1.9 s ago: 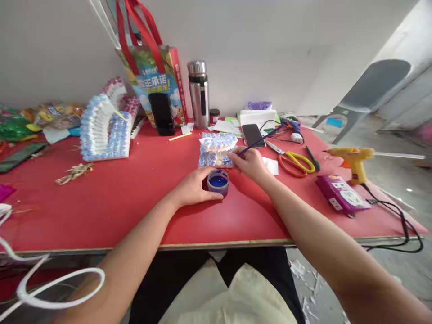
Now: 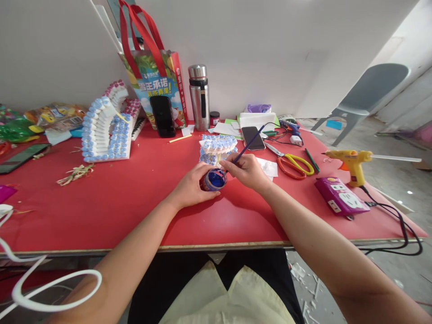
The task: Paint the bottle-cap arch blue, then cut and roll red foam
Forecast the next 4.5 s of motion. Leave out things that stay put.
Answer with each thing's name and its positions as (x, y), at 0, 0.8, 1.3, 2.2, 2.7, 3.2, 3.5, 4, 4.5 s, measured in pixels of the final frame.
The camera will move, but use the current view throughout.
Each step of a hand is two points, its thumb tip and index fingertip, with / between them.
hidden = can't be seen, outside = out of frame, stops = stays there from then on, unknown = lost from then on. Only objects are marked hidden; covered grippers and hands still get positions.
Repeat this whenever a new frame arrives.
thin blue paintbrush: (242, 151) (250, 148) (253, 144) (249, 148) (245, 139) (242, 148) stops
left hand: (220, 193)/(219, 172) (222, 193)/(219, 171) (221, 203)/(222, 178) (205, 171)/(211, 173) (182, 155)/(194, 169) (183, 153)/(191, 167) (184, 154)/(191, 167) (187, 155)/(192, 167) (190, 157)/(192, 168)
right hand: (222, 163)/(228, 172) (231, 149)/(234, 161) (233, 147)/(236, 155) (233, 149)/(237, 155) (226, 143)/(231, 150) (225, 152)/(228, 159) (223, 154)/(226, 161) (222, 156)/(224, 162) (225, 154)/(227, 160)

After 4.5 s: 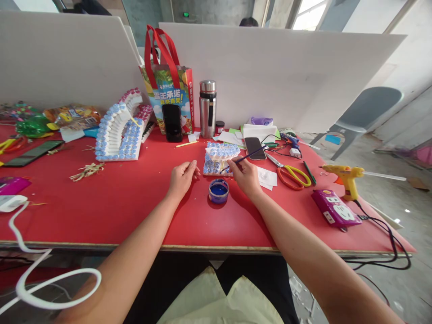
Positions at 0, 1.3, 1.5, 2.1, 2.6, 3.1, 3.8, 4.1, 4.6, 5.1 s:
small jar of blue paint: (218, 192) (218, 185) (215, 181) (215, 179) (218, 184) (222, 192) stops
left hand: (197, 162)/(199, 172) (225, 198)/(223, 177) (223, 190)/(220, 171) (220, 185)/(219, 169) (226, 196)/(221, 176) (226, 206)/(227, 182) stops

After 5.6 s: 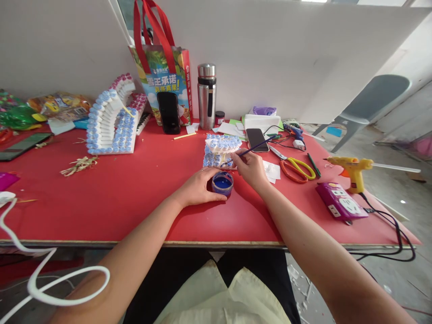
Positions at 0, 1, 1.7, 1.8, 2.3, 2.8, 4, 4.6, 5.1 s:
thin blue paintbrush: (245, 152) (245, 152) (250, 151) (251, 150) (256, 148) (249, 152) (258, 146) (264, 143) (258, 147)
left hand: (228, 200)/(230, 172) (229, 200)/(230, 173) (228, 200)/(229, 174) (228, 200)/(228, 174) (228, 198)/(225, 173) (227, 197)/(225, 172) (224, 201)/(222, 176) (220, 198)/(220, 178) (226, 195)/(219, 173)
right hand: (232, 154)/(233, 159) (232, 154)/(233, 159) (233, 154)/(235, 159) (235, 151)/(237, 157) (241, 147)/(240, 155) (235, 152)/(236, 159) (240, 147)/(240, 156) (258, 140)/(256, 154) (255, 139)/(251, 154)

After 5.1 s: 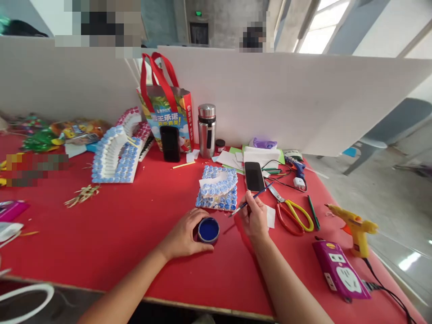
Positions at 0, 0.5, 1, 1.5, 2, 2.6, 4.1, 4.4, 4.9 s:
thin blue paintbrush: (251, 199) (261, 197) (259, 210) (253, 212) (236, 205) (229, 205) (238, 195) stops
left hand: (214, 248)/(211, 219) (215, 251)/(211, 220) (181, 205)/(175, 218) (190, 191)/(178, 203) (190, 183)/(180, 195) stops
right hand: (249, 191)/(245, 203) (259, 191)/(256, 197) (259, 205)/(257, 211) (248, 205)/(250, 214) (217, 212)/(220, 220) (214, 215)/(217, 222) (224, 198)/(225, 202) stops

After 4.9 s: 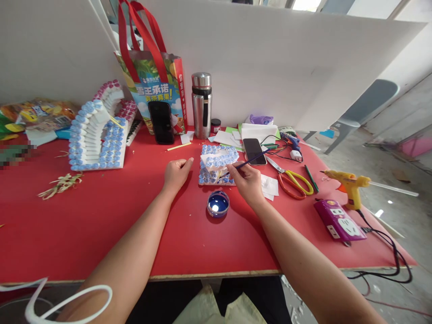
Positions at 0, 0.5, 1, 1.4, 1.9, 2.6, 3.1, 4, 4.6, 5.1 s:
thin blue paintbrush: (244, 164) (244, 165) (242, 166) (240, 168) (243, 167) (243, 166) (244, 164) (234, 174) (244, 167) (248, 164)
right hand: (230, 167)/(230, 174) (229, 168)/(230, 174) (226, 171)/(227, 176) (225, 174)/(225, 178) (226, 172)/(226, 177) (226, 170)/(227, 175) (229, 169)/(231, 175) (222, 183)/(227, 193) (230, 173)/(232, 185) (235, 165)/(235, 175)

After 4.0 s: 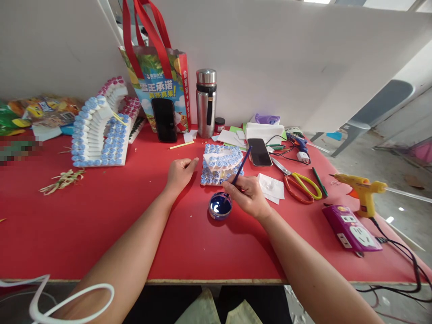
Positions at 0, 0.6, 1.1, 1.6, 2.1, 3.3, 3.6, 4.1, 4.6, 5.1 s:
thin blue paintbrush: (238, 175) (249, 167) (253, 164) (250, 164) (249, 164) (249, 164) (248, 164) (252, 164) (249, 163) (247, 165)
right hand: (225, 184)/(230, 195) (234, 174)/(236, 187) (239, 166)/(239, 176) (235, 167)/(235, 177) (235, 167)/(234, 176) (235, 167)/(236, 177) (234, 168)/(234, 177) (237, 166)/(237, 176) (235, 167)/(236, 176) (234, 168)/(233, 175)

